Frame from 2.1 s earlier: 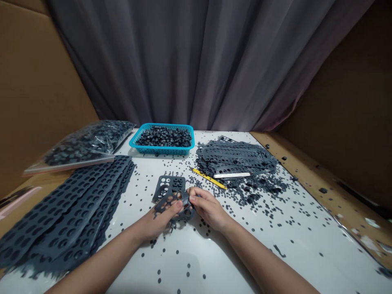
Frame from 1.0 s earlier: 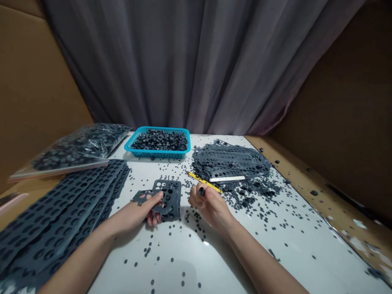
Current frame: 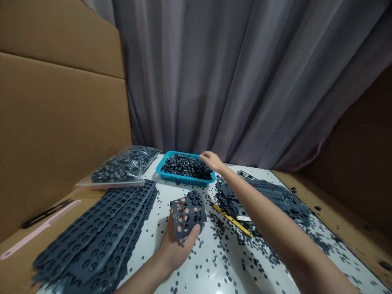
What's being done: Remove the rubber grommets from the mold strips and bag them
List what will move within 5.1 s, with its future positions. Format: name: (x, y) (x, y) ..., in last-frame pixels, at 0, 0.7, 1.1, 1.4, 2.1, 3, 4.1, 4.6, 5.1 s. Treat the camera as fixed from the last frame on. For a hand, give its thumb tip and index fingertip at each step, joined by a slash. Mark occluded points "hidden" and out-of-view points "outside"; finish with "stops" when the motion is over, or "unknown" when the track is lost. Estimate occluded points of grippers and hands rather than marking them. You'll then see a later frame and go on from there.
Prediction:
dark gray perforated rubber mold strip: (187, 215) (209, 241) (201, 241) (205, 245) (206, 241) (202, 249) (201, 244) (202, 255) (198, 251)
left hand: (195, 226)/(193, 207) (185, 248)/(215, 237) (198, 219)/(195, 215) (206, 234)/(208, 217) (207, 238)/(208, 229) (204, 233)/(199, 218) (211, 242)/(210, 223) (212, 246)/(214, 237) (205, 228)/(200, 220)
right hand: (198, 154)/(198, 161) (225, 228)/(223, 228) (219, 259)/(222, 259) (230, 232)/(229, 228) (219, 238)/(218, 229) (214, 249)/(219, 248) (217, 255)/(222, 253) (209, 255)/(221, 270) (224, 234)/(228, 248)

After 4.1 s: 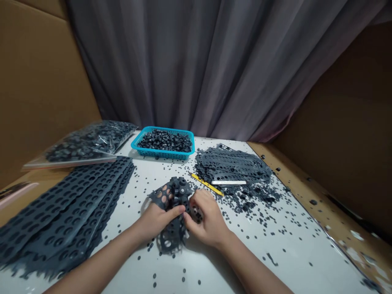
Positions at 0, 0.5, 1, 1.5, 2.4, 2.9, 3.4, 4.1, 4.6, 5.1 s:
dark gray perforated rubber mold strip: (174, 207) (173, 215) (171, 212) (169, 209) (170, 205) (172, 204) (171, 206) (169, 210) (179, 217) (172, 203)
left hand: (183, 203)/(184, 188) (183, 206)/(186, 199) (177, 193)/(174, 187) (172, 188)/(171, 182) (177, 191)/(176, 185) (184, 202)/(187, 201) unknown
right hand: (188, 213)/(193, 211) (180, 214)/(191, 224) (194, 195)/(198, 206) (208, 188)/(201, 202) (194, 199)/(190, 201) (185, 206)/(187, 214) (205, 190)/(208, 203) (178, 213)/(180, 217) (189, 202)/(191, 210) (211, 181)/(210, 189)

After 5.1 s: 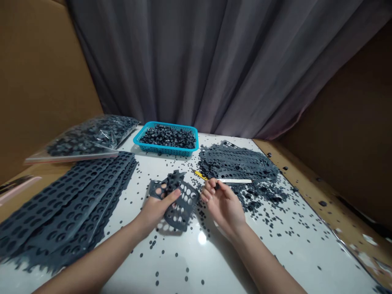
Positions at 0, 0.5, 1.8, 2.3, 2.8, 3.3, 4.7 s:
dark gray perforated rubber mold strip: (175, 201) (178, 192) (177, 203) (177, 208) (179, 210) (177, 202) (179, 200)
left hand: (179, 188)/(179, 187) (189, 200)/(188, 187) (188, 205)/(191, 203) (187, 202)/(192, 204) (186, 193)/(189, 208) (184, 193)/(190, 194) (184, 192)/(187, 193)
right hand: (217, 180)/(216, 188) (211, 190)/(212, 190) (184, 213)/(197, 220) (185, 210)/(192, 222) (195, 199)/(201, 210) (202, 194)/(201, 206) (195, 203)/(199, 208)

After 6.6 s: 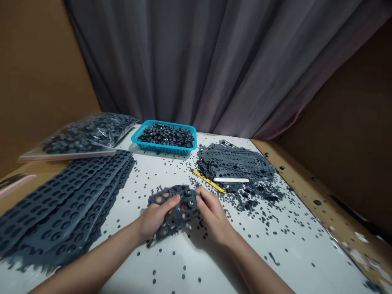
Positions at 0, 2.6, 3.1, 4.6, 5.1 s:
dark gray perforated rubber mold strip: (176, 207) hidden (156, 189) (152, 201) (152, 196)
right hand: (198, 194)/(197, 205) (210, 181)/(204, 193) (176, 123)/(177, 124) (164, 174)/(170, 181) (168, 173)/(172, 179)

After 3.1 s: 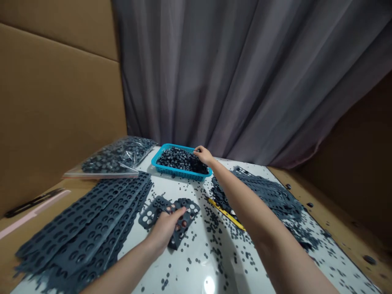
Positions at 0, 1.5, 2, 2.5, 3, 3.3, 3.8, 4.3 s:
dark gray perforated rubber mold strip: (173, 216) (172, 232) (172, 225) (172, 224) (177, 216) (169, 213) (174, 222) (176, 217)
left hand: (187, 206)/(187, 212) (182, 196)/(176, 218) unknown
right hand: (193, 149)/(193, 150) (185, 203)/(190, 210) (188, 202)/(191, 208) (186, 201)/(188, 211) (201, 187)/(205, 201) (203, 188)/(202, 200) (184, 213)/(191, 219) (201, 191)/(206, 204)

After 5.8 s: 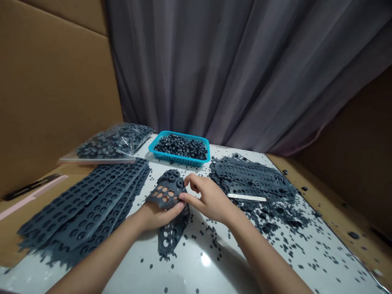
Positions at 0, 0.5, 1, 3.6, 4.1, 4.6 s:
dark gray perforated rubber mold strip: (170, 204) (174, 216) (183, 212) (167, 203) (163, 199) (163, 205)
left hand: (182, 203)/(184, 207) (178, 188)/(180, 196) (176, 184)/(182, 185) (172, 184)/(174, 184) (178, 197)/(177, 200) (170, 178)/(173, 187)
right hand: (180, 194)/(185, 190) (181, 196)/(187, 201) (186, 183)/(187, 190) (188, 131)/(188, 130) (171, 190)/(182, 184) (165, 193)/(176, 199)

